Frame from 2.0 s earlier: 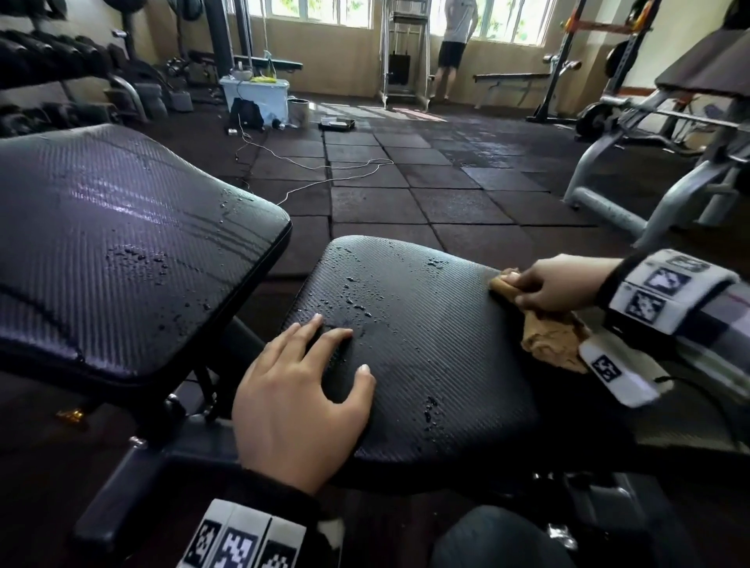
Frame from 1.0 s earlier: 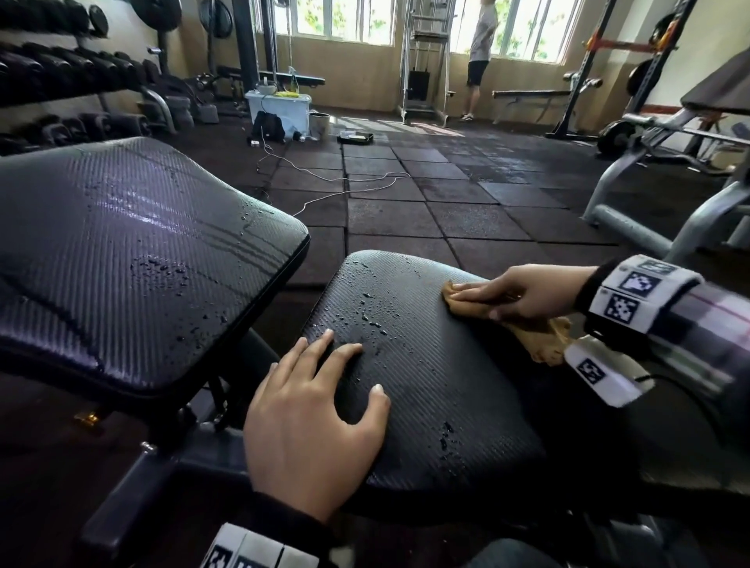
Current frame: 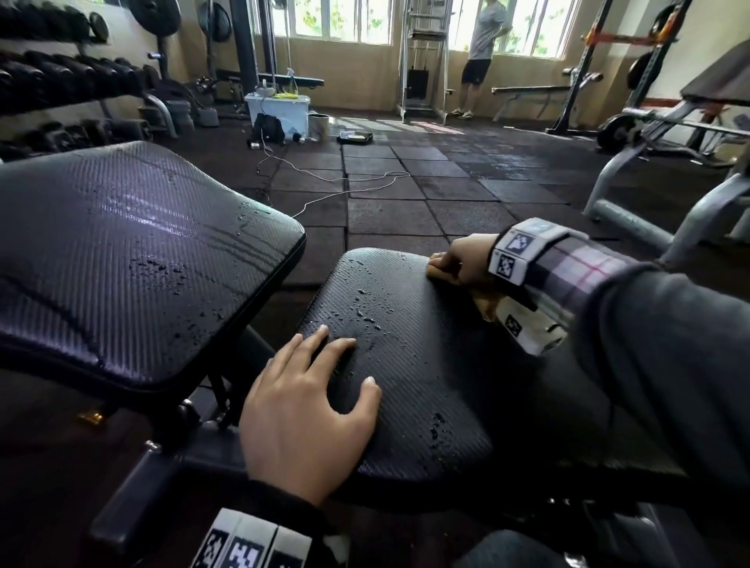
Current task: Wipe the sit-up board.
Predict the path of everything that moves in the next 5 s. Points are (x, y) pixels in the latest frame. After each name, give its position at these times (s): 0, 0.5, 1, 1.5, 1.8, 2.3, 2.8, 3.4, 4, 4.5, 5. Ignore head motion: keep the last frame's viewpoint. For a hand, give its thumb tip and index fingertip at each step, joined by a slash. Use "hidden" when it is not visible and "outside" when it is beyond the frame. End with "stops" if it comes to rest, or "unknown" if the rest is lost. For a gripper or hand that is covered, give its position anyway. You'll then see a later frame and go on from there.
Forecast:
tan cleaning cloth: (476, 296) (524, 330) (480, 380) (464, 347) (515, 375) (463, 373) (513, 373) (482, 422) (458, 436) (395, 438) (510, 404)
left hand: (371, 383)/(356, 351) (369, 384)/(355, 350) (364, 382)/(347, 348) (365, 383)/(347, 347) (364, 383)/(346, 347) (362, 381)/(346, 347) (327, 390)/(324, 348) (322, 388)/(323, 347) (322, 388)/(324, 348) (321, 389)/(325, 348) (319, 395)/(326, 349)
right hand: (433, 273)/(445, 276) (487, 309)/(458, 283) (442, 360)/(391, 337) (419, 324)/(384, 304) (486, 358)/(430, 339) (417, 348)/(373, 325) (478, 344)/(440, 323) (527, 451)/(459, 410) (502, 483)/(447, 426) (436, 497)/(384, 439) (470, 368)/(429, 320)

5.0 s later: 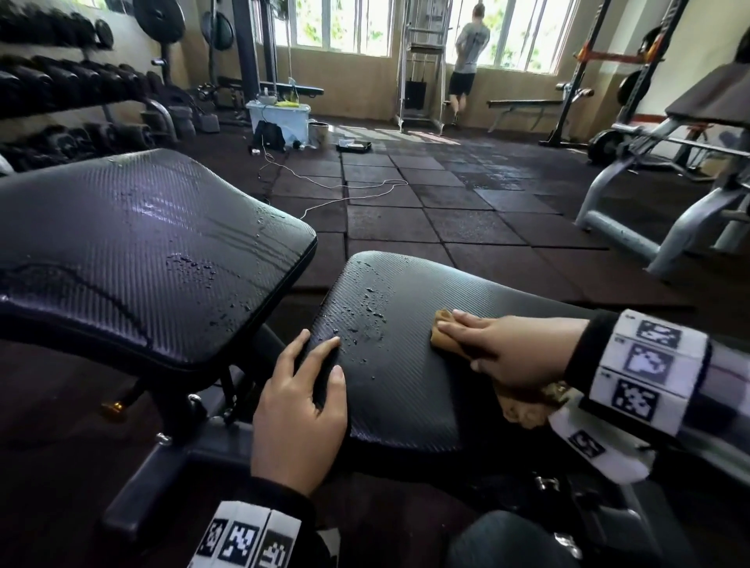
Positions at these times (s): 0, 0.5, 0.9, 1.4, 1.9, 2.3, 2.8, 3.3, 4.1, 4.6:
tan cleaning cloth: (504, 389) (434, 311) (394, 270) (388, 281) (423, 293) (377, 279) (417, 297) (407, 313) (432, 305) (411, 357)
right hand: (469, 357)/(432, 315) (406, 291)/(386, 268) (359, 257)/(366, 256) (379, 273)/(371, 268) (403, 281)/(398, 274) (355, 268)/(362, 268) (390, 285)/(384, 277) (394, 310)/(351, 295) (402, 295)/(381, 286) (378, 335)/(355, 292)

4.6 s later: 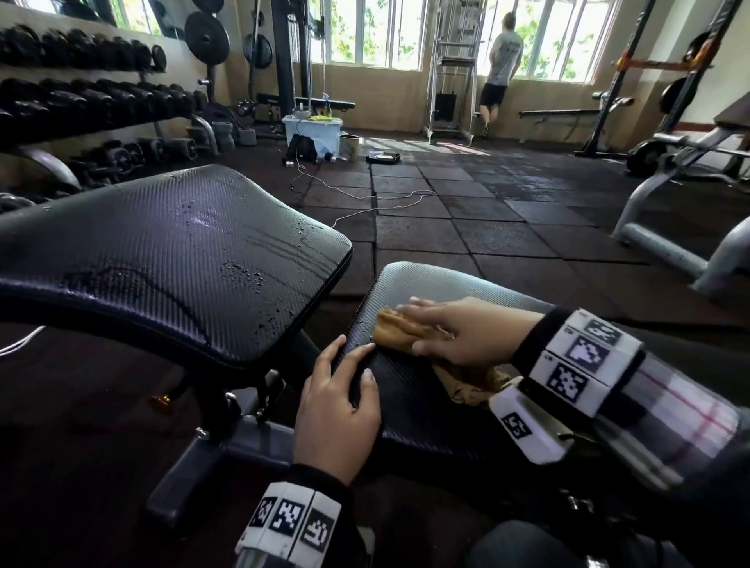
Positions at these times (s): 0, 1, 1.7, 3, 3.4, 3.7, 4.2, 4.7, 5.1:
tan cleaning cloth: (445, 367) (434, 382) (373, 364) (339, 361) (339, 369) (331, 395) (310, 261) (239, 201) (249, 277)
left hand: (370, 374)/(375, 343) (474, 404)/(440, 369) (402, 427)/(397, 379) (352, 364)/(335, 334) (353, 375)/(334, 345) (337, 399)/(317, 363) (341, 314)/(316, 252) (222, 187)/(217, 182) (95, 226)/(109, 237)
right hand: (414, 344)/(391, 302) (535, 397)/(533, 373) (544, 398)/(533, 373) (544, 400)/(535, 371) (537, 400)/(533, 381) (541, 411)/(535, 396) (317, 254)/(309, 260) (256, 230)/(256, 202) (282, 287)/(267, 243)

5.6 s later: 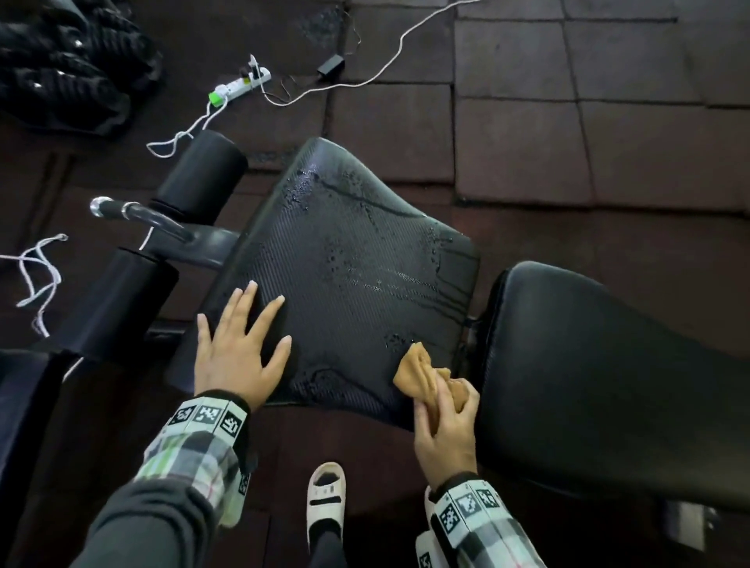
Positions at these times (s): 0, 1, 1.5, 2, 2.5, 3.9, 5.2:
tan cleaning cloth: (424, 381) (410, 355) (433, 375) (426, 340) (409, 325) (446, 325) (431, 305)
left hand: (287, 340)/(279, 301) (286, 344)/(279, 304) (286, 345)/(277, 304) (287, 344)/(277, 305) (287, 344)/(278, 305) (281, 337)/(256, 287) (281, 339)/(257, 288)
right hand: (415, 403)/(432, 372) (389, 383)/(401, 350) (414, 395)/(441, 368) (411, 364)/(431, 336) (391, 343)/(406, 319) (434, 336)/(453, 312) (420, 324)/(435, 296)

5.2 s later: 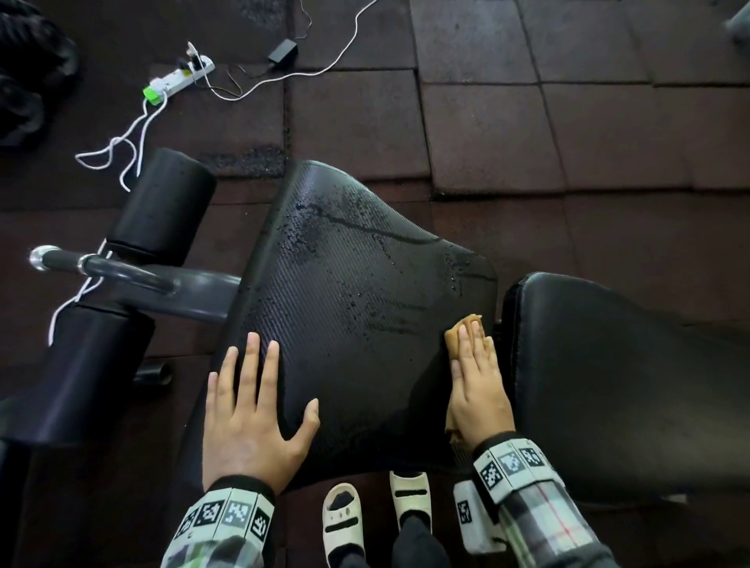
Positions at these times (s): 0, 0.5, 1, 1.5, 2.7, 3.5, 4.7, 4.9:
tan cleaning cloth: (462, 338) (450, 251) (453, 278) (476, 295) (426, 235) (393, 241) (407, 277) (366, 326)
right hand: (455, 363)/(463, 327) (452, 260)/(454, 233) (449, 296)/(453, 265) (470, 307)/(476, 279) (421, 245)/(427, 219) (398, 274)/(387, 237) (414, 311)/(402, 275) (382, 364)/(352, 323)

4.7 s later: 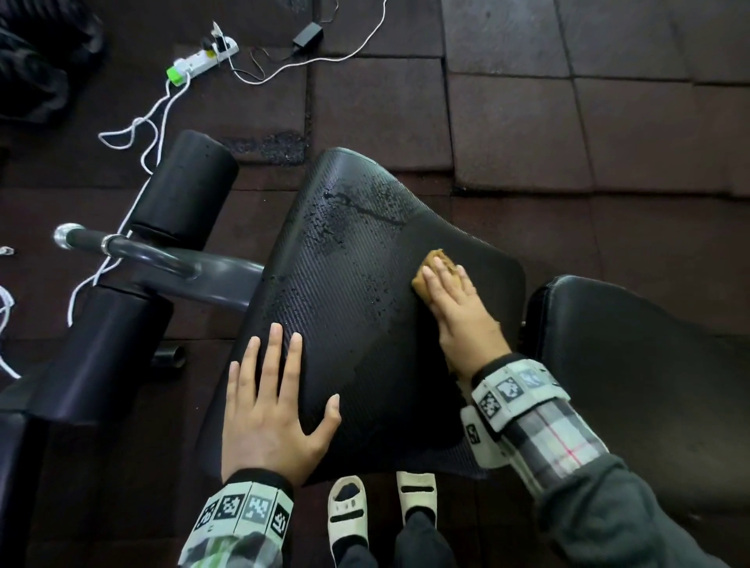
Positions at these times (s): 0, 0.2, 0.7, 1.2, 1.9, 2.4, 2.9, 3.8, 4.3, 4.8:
tan cleaning cloth: (434, 274) (390, 322) (416, 296) (434, 319) (437, 392) (394, 448) (351, 420) (379, 395) (377, 268) (413, 216)
left hand: (331, 400)/(293, 340) (330, 400)/(292, 341) (330, 400)/(292, 340) (330, 400)/(292, 338) (283, 394)/(251, 346) (248, 412)/(226, 361) (247, 411)/(226, 362) (256, 375)/(234, 347) (263, 376)/(240, 339) (264, 374)/(239, 340)
right hand: (439, 310)/(428, 272) (405, 363)/(377, 319) (421, 335)/(407, 291) (445, 359)/(430, 312) (445, 433)/(431, 385) (416, 492)/(373, 449) (370, 460)/(332, 420) (392, 434)/(367, 398) (379, 295)/(369, 254) (416, 234)/(410, 200)

